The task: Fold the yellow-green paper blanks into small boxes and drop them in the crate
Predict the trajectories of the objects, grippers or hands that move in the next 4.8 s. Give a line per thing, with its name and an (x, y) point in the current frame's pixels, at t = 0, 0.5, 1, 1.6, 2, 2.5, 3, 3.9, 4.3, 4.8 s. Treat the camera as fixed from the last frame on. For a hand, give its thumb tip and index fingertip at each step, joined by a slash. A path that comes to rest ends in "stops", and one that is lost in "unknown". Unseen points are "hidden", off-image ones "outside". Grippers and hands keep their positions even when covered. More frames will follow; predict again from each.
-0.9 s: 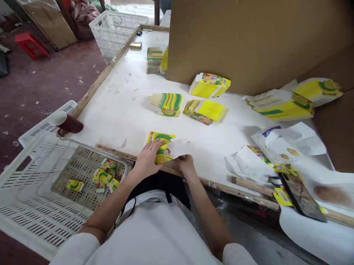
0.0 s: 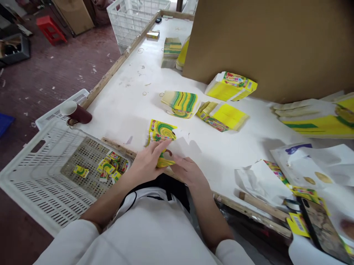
yellow-green paper box blank: (166, 156) (164, 157) (155, 152) (153, 149) (152, 148) (109, 145) (99, 153) (77, 171) stops
yellow-green paper box blank: (163, 130) (163, 130) (163, 130) (163, 130) (163, 130) (163, 130) (155, 138) (148, 148) (142, 153) (135, 151)
left hand: (166, 163)/(171, 141) (162, 163)/(166, 141) (146, 145)/(145, 140) (140, 140)/(142, 140) (139, 140)/(137, 137) (98, 141)/(97, 141) (146, 159)/(134, 139) (152, 156)/(150, 142) (142, 174)/(147, 140) (142, 151)/(151, 144)
right hand: (170, 152)/(158, 148) (163, 163)/(162, 143) (166, 157)/(170, 141) (159, 160)/(154, 150) (158, 158)/(166, 139) (162, 150)/(176, 129) (162, 151)/(165, 136) (158, 156)/(155, 153) (150, 164)/(143, 151) (148, 166)/(152, 150)

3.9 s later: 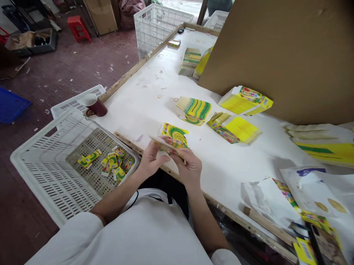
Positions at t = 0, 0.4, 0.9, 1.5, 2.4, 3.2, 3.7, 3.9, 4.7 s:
yellow-green paper box blank: (165, 145) (161, 148) (155, 145) (162, 146) (174, 162) (167, 157) (120, 139) (118, 141) (107, 149)
yellow-green paper box blank: (175, 134) (175, 134) (175, 134) (175, 134) (175, 134) (175, 134) (175, 134) (176, 133) (154, 145)
left hand: (168, 154)/(166, 140) (161, 166)/(165, 138) (161, 147)/(167, 142) (157, 143)/(160, 141) (168, 169)/(176, 156) (164, 165)/(172, 141) (132, 147)/(125, 132) (143, 149)/(139, 137) (165, 154)/(162, 134)
right hand: (171, 155)/(168, 151) (163, 161)/(158, 147) (161, 163)/(167, 148) (178, 155)/(175, 147) (179, 155)/(172, 138) (167, 168)/(161, 160) (182, 145)/(185, 133) (182, 146)/(186, 136) (159, 158)/(165, 148)

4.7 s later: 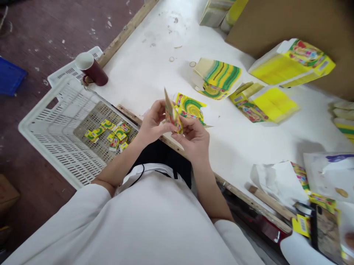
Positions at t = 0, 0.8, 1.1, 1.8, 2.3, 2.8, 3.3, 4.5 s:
yellow-green paper box blank: (172, 113) (185, 111) (185, 122) (194, 135) (184, 126) (190, 119) (132, 114) hidden
yellow-green paper box blank: (190, 107) (190, 107) (190, 107) (190, 107) (190, 107) (190, 107) (190, 107) (173, 119)
left hand: (178, 129)/(174, 106) (152, 110)/(166, 96) (178, 140)/(181, 117) (178, 146)/(188, 129) (175, 137)/(178, 119) (171, 118)/(160, 103) (127, 110)/(122, 105) (156, 113)/(164, 105)
right hand: (170, 134)/(177, 123) (183, 131)/(181, 127) (185, 137)/(200, 118) (189, 135)/(187, 111) (180, 137)/(175, 126) (183, 132)/(185, 122) (188, 125)/(208, 105) (190, 129)/(186, 125)

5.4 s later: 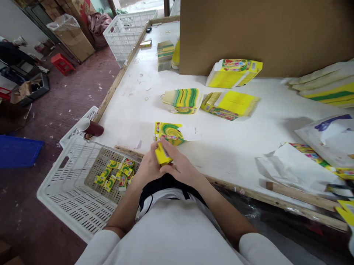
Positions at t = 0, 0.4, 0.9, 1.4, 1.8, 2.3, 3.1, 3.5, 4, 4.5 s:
yellow-green paper box blank: (163, 154) (158, 145) (161, 147) hidden hidden hidden hidden hidden hidden hidden
yellow-green paper box blank: (169, 132) (169, 132) (169, 132) (168, 132) (150, 151) (150, 148) (164, 151) (170, 156) (164, 143) (160, 144)
left hand: (170, 162)/(166, 144) (155, 150)/(142, 139) (154, 145)/(157, 145) (107, 153)/(92, 153) (152, 148)/(158, 137) (155, 155)/(157, 139) (166, 166)/(159, 141) (173, 163)/(170, 151) (159, 151)/(147, 142) (156, 147)/(144, 134)
right hand: (160, 165)/(158, 140) (169, 155)/(166, 139) (170, 155)/(167, 146) (180, 140)/(177, 130) (160, 163)/(161, 148) (161, 159)/(161, 149) (168, 161)/(169, 147) (172, 147)/(161, 135) (171, 152)/(173, 132) (169, 152)/(166, 139)

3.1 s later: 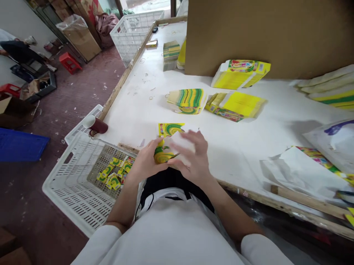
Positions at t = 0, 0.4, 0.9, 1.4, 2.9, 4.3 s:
yellow-green paper box blank: (168, 149) (174, 153) (167, 141) (164, 142) hidden hidden
yellow-green paper box blank: (171, 129) (171, 129) (171, 129) (171, 129) (163, 141) (169, 141)
left hand: (169, 164)/(162, 139) (175, 162)/(173, 149) (163, 149)/(150, 140) (159, 145)/(148, 132) (155, 144)/(161, 135) (165, 149)/(151, 137)
right hand: (172, 159)/(173, 145) (175, 145)/(164, 134) (174, 151)/(177, 131) (172, 150)/(169, 138) (167, 152)/(166, 141) (176, 150)/(175, 134)

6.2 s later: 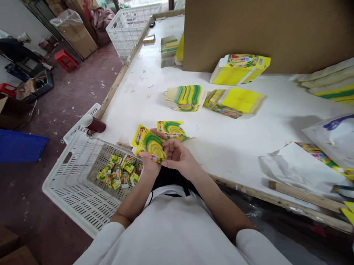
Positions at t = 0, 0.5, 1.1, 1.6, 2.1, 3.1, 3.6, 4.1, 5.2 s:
yellow-green paper box blank: (149, 144) (189, 116) (208, 112) (195, 118) (160, 139) (176, 150) (174, 148) (172, 149) (163, 146)
yellow-green paper box blank: hidden (147, 136) (165, 128) stops
left hand: (136, 152)/(158, 128) (139, 129)/(147, 114) (165, 125)/(139, 119) (169, 151)/(139, 124) (144, 144)/(165, 132) (178, 159)/(176, 139) (177, 159)/(174, 137) (174, 153)/(162, 134) (155, 140)/(148, 134)
right hand: (161, 165)/(163, 146) (185, 140)/(196, 122) (200, 131)/(215, 117) (193, 142)/(204, 123) (165, 156)/(165, 140) (175, 146)/(167, 131) (174, 159)/(175, 126) (176, 149)/(173, 129) (172, 158)/(167, 148)

